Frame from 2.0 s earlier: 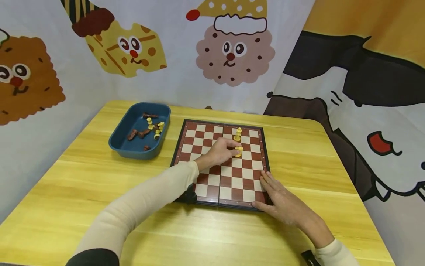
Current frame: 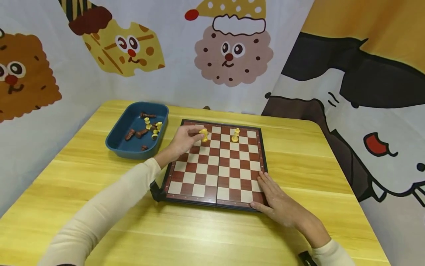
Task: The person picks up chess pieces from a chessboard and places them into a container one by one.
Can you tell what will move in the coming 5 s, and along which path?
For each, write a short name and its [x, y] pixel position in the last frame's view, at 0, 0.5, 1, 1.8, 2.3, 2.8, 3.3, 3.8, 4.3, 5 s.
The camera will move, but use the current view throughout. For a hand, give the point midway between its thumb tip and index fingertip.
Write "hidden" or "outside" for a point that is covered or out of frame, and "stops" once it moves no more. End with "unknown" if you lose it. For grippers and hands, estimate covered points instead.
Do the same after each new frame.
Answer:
cream chess knight: [205, 135] [193, 134] [172, 129] [152, 125] [149, 134] stops
left hand: [206, 132] [194, 132] [174, 126] [153, 123] [147, 117] [161, 118] [182, 121] [195, 125] [211, 128] [228, 127]

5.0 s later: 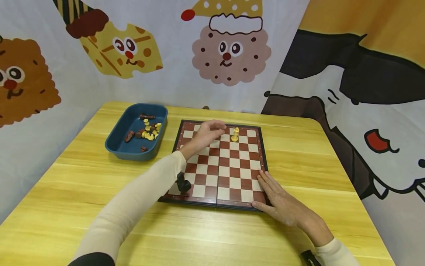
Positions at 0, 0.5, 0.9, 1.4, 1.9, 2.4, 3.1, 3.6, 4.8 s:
tall cream chess piece: [235, 134] [235, 134] [235, 134] [236, 135] [235, 134] [225, 129] [216, 133] [199, 135] [152, 131]
left hand: [227, 127] [235, 129] [240, 130] [241, 132] [241, 130] [231, 126] [221, 130] [203, 132] [142, 109]

